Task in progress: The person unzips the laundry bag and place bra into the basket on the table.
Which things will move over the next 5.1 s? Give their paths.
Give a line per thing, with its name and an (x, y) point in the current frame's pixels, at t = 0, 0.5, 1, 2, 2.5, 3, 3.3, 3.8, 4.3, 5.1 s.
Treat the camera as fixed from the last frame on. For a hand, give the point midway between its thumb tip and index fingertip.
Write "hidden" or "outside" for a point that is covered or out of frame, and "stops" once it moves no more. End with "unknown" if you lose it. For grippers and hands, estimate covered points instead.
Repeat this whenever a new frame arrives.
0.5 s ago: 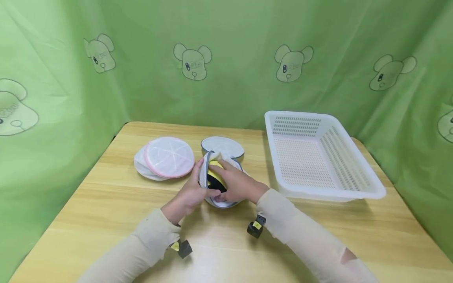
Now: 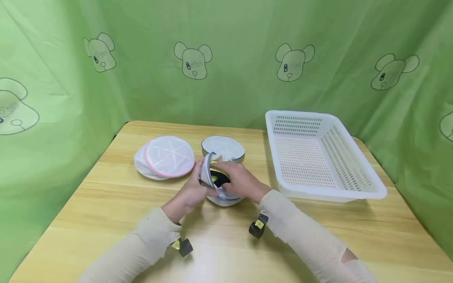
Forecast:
yellow bra with black straps: (218, 174) (219, 169) (221, 165) (223, 159) (226, 155) (229, 151) (232, 146) (235, 136) (243, 135) (266, 132)
right hand: (229, 173) (231, 168) (235, 161) (243, 152) (247, 146) (252, 141) (255, 138) (260, 128) (269, 127) (291, 124)

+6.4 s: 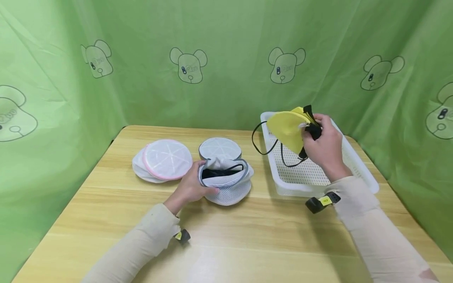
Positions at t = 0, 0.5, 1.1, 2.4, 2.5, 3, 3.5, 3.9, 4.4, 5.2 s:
yellow bra with black straps: (292, 130) (297, 131) (306, 133) (306, 139) (301, 152) (308, 161) stops
right hand: (317, 122) (324, 122) (333, 125) (330, 136) (325, 136) (318, 135) (295, 136) (273, 138) (238, 161) (230, 177)

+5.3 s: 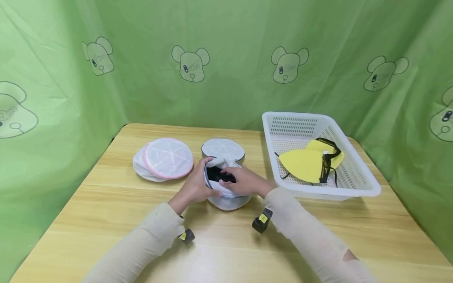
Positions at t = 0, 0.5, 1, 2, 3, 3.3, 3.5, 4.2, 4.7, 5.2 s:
black bra: (221, 175) (222, 180) (222, 181) (220, 179) (221, 184) (222, 184) (221, 184) (223, 183) (224, 179) (226, 176)
left hand: (228, 174) (228, 175) (225, 179) (223, 180) (221, 181) (222, 180) (221, 180) (225, 178) stops

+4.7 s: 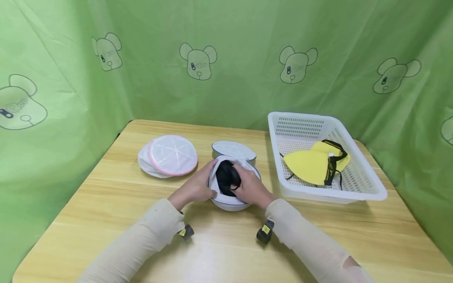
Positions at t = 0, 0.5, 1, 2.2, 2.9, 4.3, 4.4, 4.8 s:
black bra: (228, 178) (230, 175) (231, 167) (236, 156) (239, 148) (255, 136) (256, 135) (261, 132)
right hand: (242, 179) (243, 175) (247, 170) (252, 160) (255, 154) (271, 141) (272, 140) (277, 138)

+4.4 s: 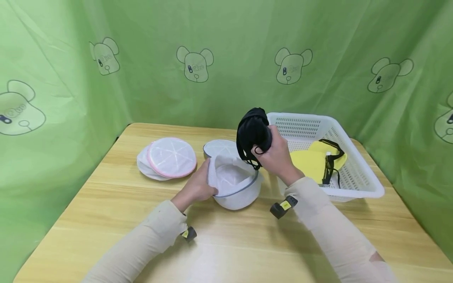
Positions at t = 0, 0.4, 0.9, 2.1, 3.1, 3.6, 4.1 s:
black bra: (253, 135) (258, 132) (265, 130) (281, 129) (296, 130) (299, 131) (301, 132)
right hand: (270, 140) (275, 137) (281, 135) (297, 133) (311, 133) (313, 135) (315, 135)

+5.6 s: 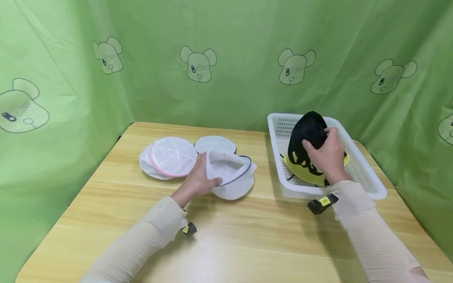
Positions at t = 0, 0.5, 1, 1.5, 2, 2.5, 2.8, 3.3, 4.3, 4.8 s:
black bra: (308, 139) (302, 161) stops
gray-trimmed white mesh laundry bag: (230, 174) (228, 173) (227, 173) (226, 172) (226, 172) (226, 172) (228, 168) (236, 157) stops
pink-trimmed white mesh laundry bag: (171, 158) (171, 158) (171, 158) (171, 158) (172, 158) (172, 159) (172, 162) (175, 161) (192, 178) (200, 190)
left hand: (224, 164) (222, 162) (216, 158) (193, 144) (174, 142) (170, 149) (167, 151) (171, 154) (196, 161) (207, 168)
right hand: (325, 135) (325, 134) (311, 136) (280, 140) (236, 156) (210, 191) (214, 190) (226, 181) (229, 179) (230, 165)

